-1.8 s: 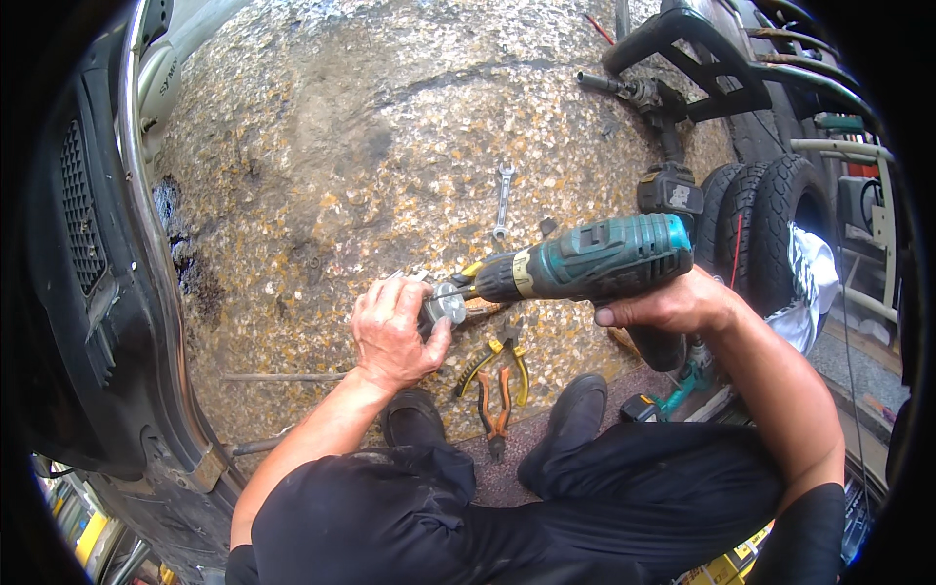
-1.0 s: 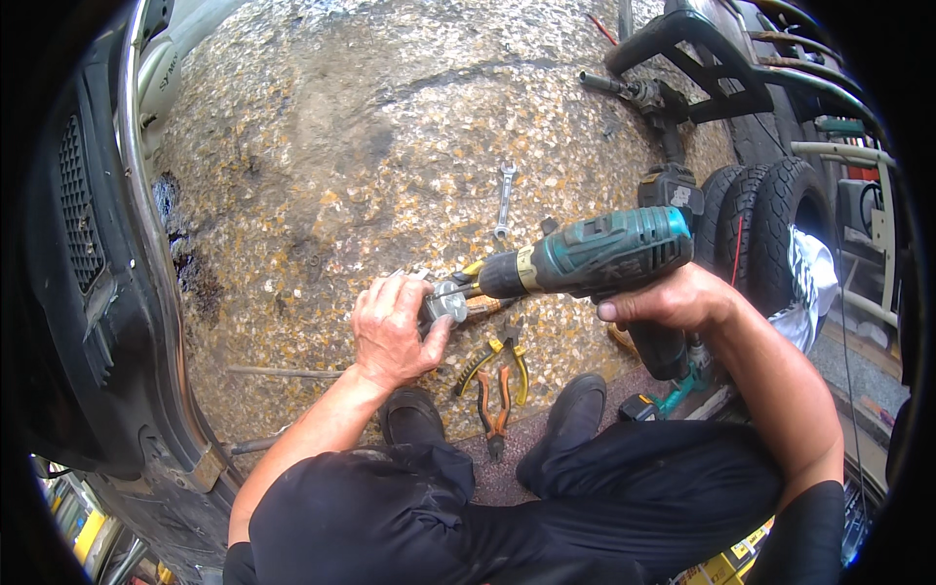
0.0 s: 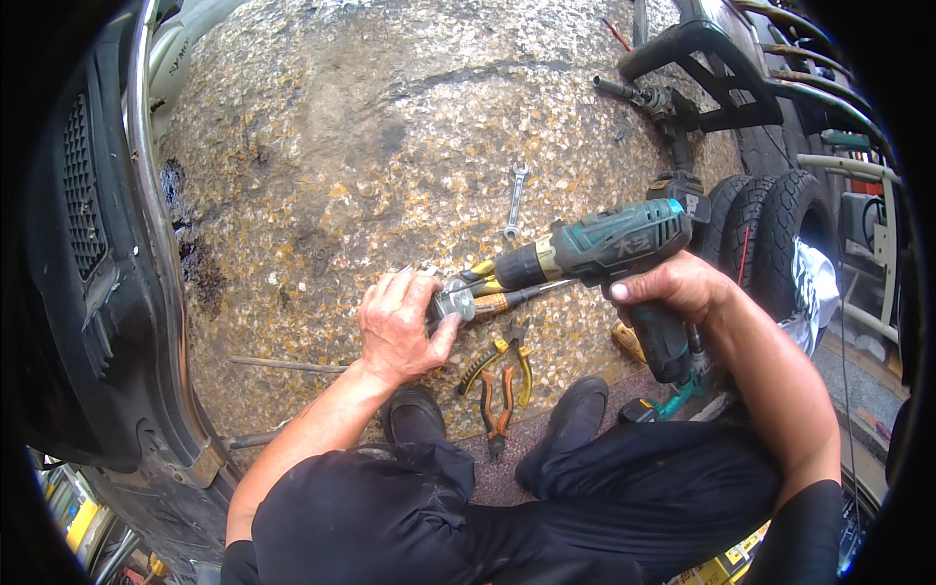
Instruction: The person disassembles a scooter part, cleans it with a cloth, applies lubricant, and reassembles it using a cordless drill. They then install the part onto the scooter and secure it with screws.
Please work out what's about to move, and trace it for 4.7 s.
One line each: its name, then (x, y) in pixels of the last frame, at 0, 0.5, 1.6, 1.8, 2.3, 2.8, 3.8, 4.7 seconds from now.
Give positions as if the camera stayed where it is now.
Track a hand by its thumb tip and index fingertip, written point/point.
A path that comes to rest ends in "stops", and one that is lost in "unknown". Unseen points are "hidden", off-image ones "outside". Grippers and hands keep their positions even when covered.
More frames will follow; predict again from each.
teal cordless drill: (614, 252) (614, 252) (616, 251) (616, 250) (615, 287) (614, 230) (586, 264) (823, 456)
metal carburetor with hose: (445, 303) (445, 303) (447, 304) (448, 303) (441, 309) (415, 294) (395, 286) (631, 17)
left hand: (449, 316)/(435, 288) (449, 315)/(434, 287) (456, 320)/(439, 286) (455, 321)/(438, 287) (450, 326)/(430, 291) (418, 306)/(402, 262) (399, 307)/(377, 258) unknown
right hand: (610, 294)/(596, 272) (609, 295)/(596, 277) (611, 294)/(601, 275) (611, 298)/(599, 275) (623, 286)/(595, 250) (617, 276)/(611, 242) (573, 314)/(573, 290) (673, 213)/(628, 26)

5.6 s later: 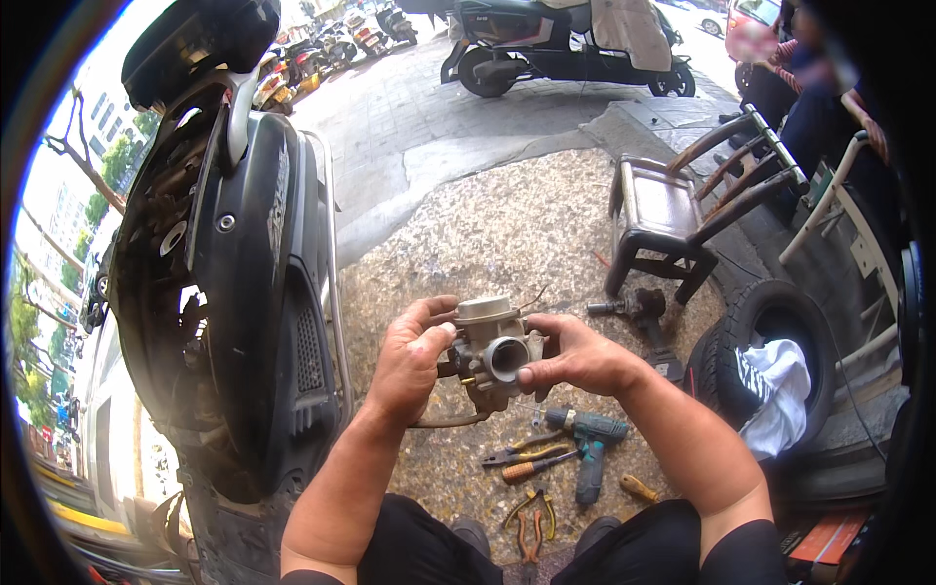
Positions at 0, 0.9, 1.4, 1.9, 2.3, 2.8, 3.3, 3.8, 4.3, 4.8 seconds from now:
metal carburetor with hose: (488, 348) (480, 364) (449, 313) (466, 305) (468, 307) (455, 302) (457, 304) (458, 304) (482, 304) (501, 326)
left hand: (449, 326)/(456, 302) (480, 341)/(466, 322) (466, 317)/(434, 294) (493, 334)/(442, 295) (491, 340)/(439, 296) (470, 338)/(419, 290) (451, 341)/(406, 285) (463, 332)/(421, 289) (505, 322)/(459, 288) (515, 330)/(480, 316)
right hand: (512, 376)/(503, 334) (501, 395)/(499, 348) (490, 365)/(483, 339) (502, 351)/(485, 321) (500, 356)/(479, 322) (489, 367)/(467, 329) (466, 384)/(455, 339) (473, 380)/(462, 338) (521, 357)/(504, 321) (517, 354)/(511, 349)

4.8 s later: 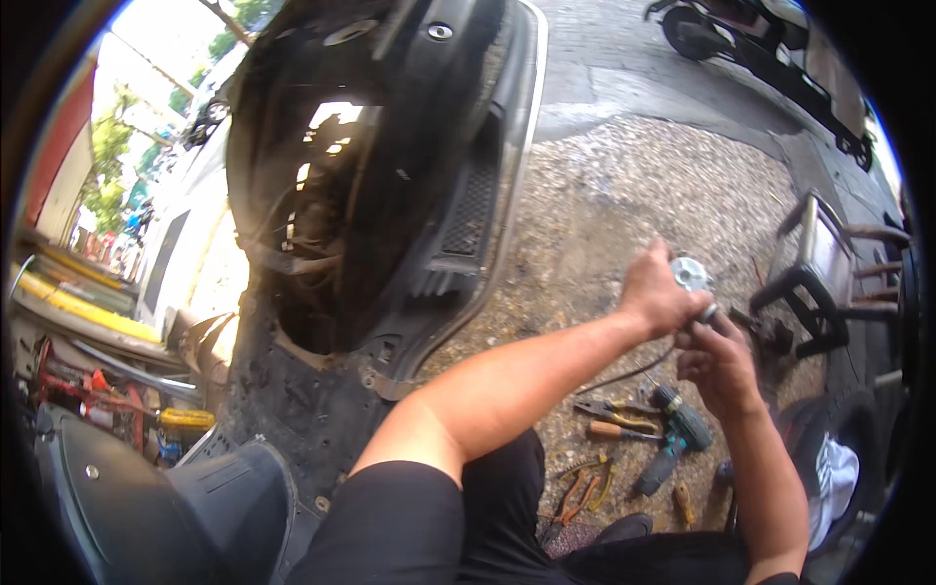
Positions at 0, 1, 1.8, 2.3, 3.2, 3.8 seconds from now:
metal carburetor with hose: (692, 285) (693, 362) (728, 337) (729, 333) (733, 331) (721, 346)
left hand: (700, 296)/(668, 263) (683, 333)/(666, 322) (729, 321)/(716, 307) (706, 323)/(693, 305) (711, 362)/(703, 340) (714, 311)/(699, 280)
right hand: (696, 322)/(689, 313) (718, 355)/(712, 361) (728, 349)/(722, 353) (737, 349)/(728, 347) (664, 445)/(681, 443) (665, 454)/(662, 451)

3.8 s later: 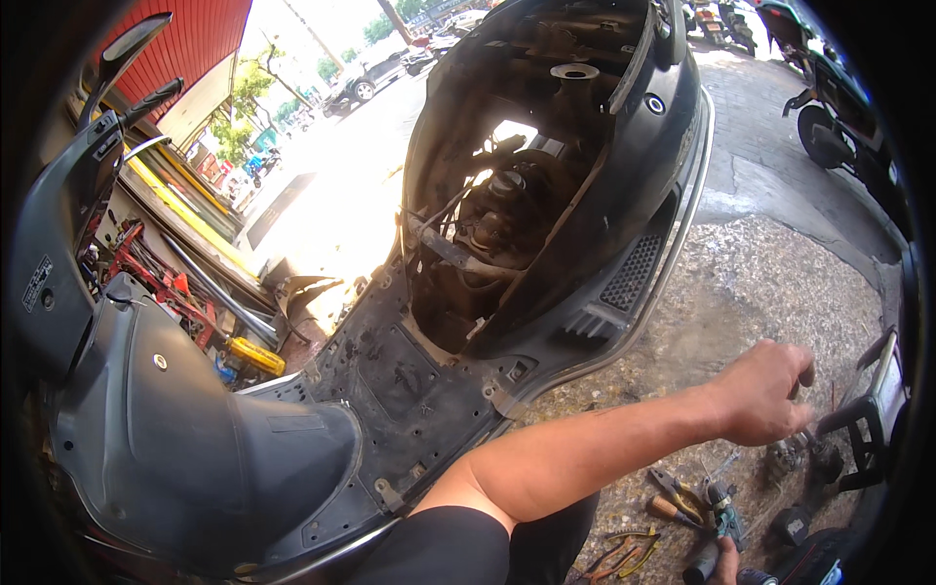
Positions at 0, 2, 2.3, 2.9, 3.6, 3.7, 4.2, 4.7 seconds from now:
teal cordless drill: (721, 524) (827, 449) (732, 483) (615, 497) stops
wired choke valve with metal base: hidden (547, 328) (586, 325) (584, 333) (562, 321) (560, 325) (538, 336) (534, 330)
black plastic valve cover: hidden (575, 329) (606, 324) (584, 331) (556, 321) (553, 326) (544, 333) (609, 366)
left hand: (805, 410)/(799, 383) (493, 285)/(534, 271) (559, 309)/(569, 282) (567, 282)/(575, 278) (536, 272)/(539, 262) (531, 268)/(535, 256) (500, 257)/(528, 260) (481, 258)/(505, 258)
right hand: (702, 545)/(699, 543) (773, 463)/(768, 463) (697, 501)/(694, 502) (665, 492)/(676, 459) (558, 337)/(576, 314) (563, 340)/(576, 319) (549, 351)/(562, 334) (607, 380)/(622, 367)

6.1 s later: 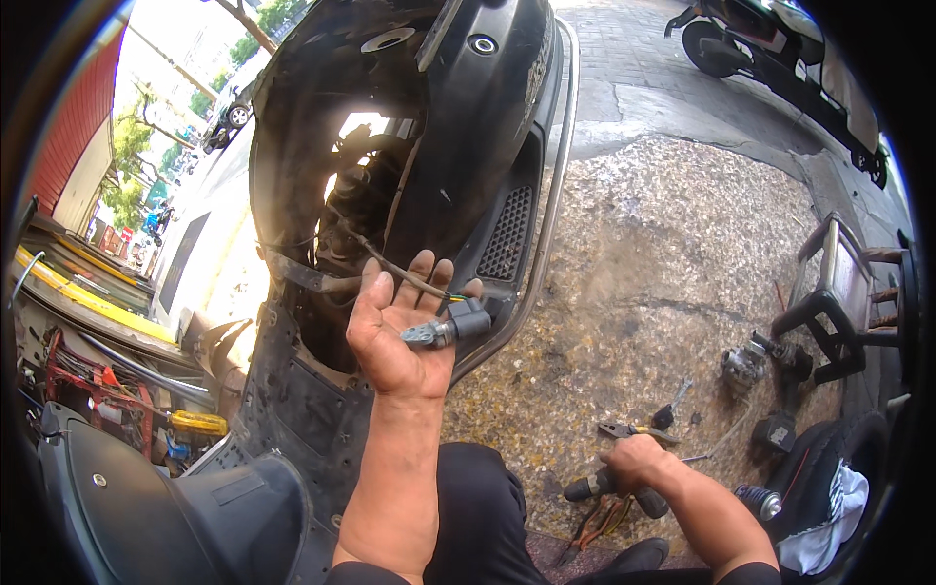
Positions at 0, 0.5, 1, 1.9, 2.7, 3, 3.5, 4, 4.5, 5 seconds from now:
teal cordless drill: (622, 480) (666, 317) (559, 270) (558, 289) (657, 158) (578, 258) (442, 400) (433, 398) (429, 402) (417, 440)
wired choke valve with metal base: (450, 326) (437, 343) (457, 342) (467, 304) (415, 340) (306, 322) (304, 347) (305, 344) (304, 345) (301, 354)
left hand: (379, 274)/(384, 258) (407, 286)/(371, 271) (413, 285)/(368, 278) (493, 317)/(478, 312) (423, 346)/(412, 334) (273, 324)/(283, 308) (253, 332)/(260, 330) stops
right hand: (619, 485)/(614, 465) (635, 343)/(634, 295) (576, 304)/(570, 253) (614, 292)/(562, 257) (654, 228)/(620, 180) (564, 333)/(545, 253) (466, 425)/(461, 372) (462, 416)/(459, 374) (456, 414)/(455, 382) (455, 454)/(446, 423)

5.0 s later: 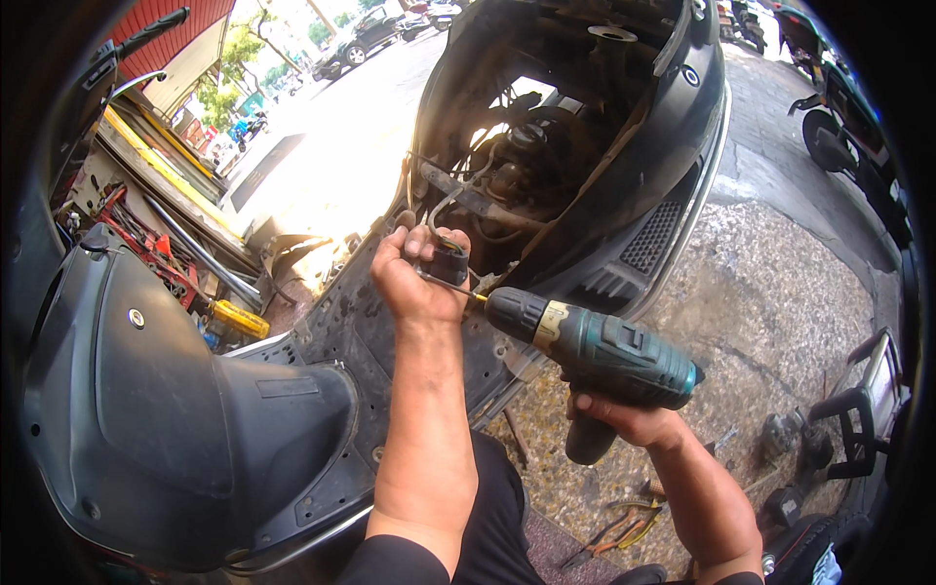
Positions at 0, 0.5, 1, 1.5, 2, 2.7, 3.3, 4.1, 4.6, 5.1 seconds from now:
teal cordless drill: (611, 360) (611, 363) (611, 367) (657, 350) (573, 399) (593, 387) (609, 370) (629, 361) (636, 363) (639, 364)
wired choke valve with metal base: (443, 266) (443, 263) (451, 264) (446, 256) (435, 267) (473, 265) (472, 265) (482, 264) stops
left hand: (402, 227)/(405, 223) (399, 227)/(406, 221) (404, 229)/(422, 230) (422, 230)/(426, 220) (425, 226)/(427, 232) (461, 225)/(462, 229) (447, 224)/(458, 222) (459, 228)/(466, 225) (454, 225)/(465, 226) (453, 221)/(465, 226)
right hand: (574, 407)/(572, 376) (571, 405)/(569, 379) (570, 403)/(573, 376) (610, 388)/(622, 360) (583, 417)/(589, 364) (606, 393)/(606, 355) (596, 400)/(595, 363) (605, 387)/(610, 360) (613, 386)/(617, 354) (619, 386)/(626, 351)

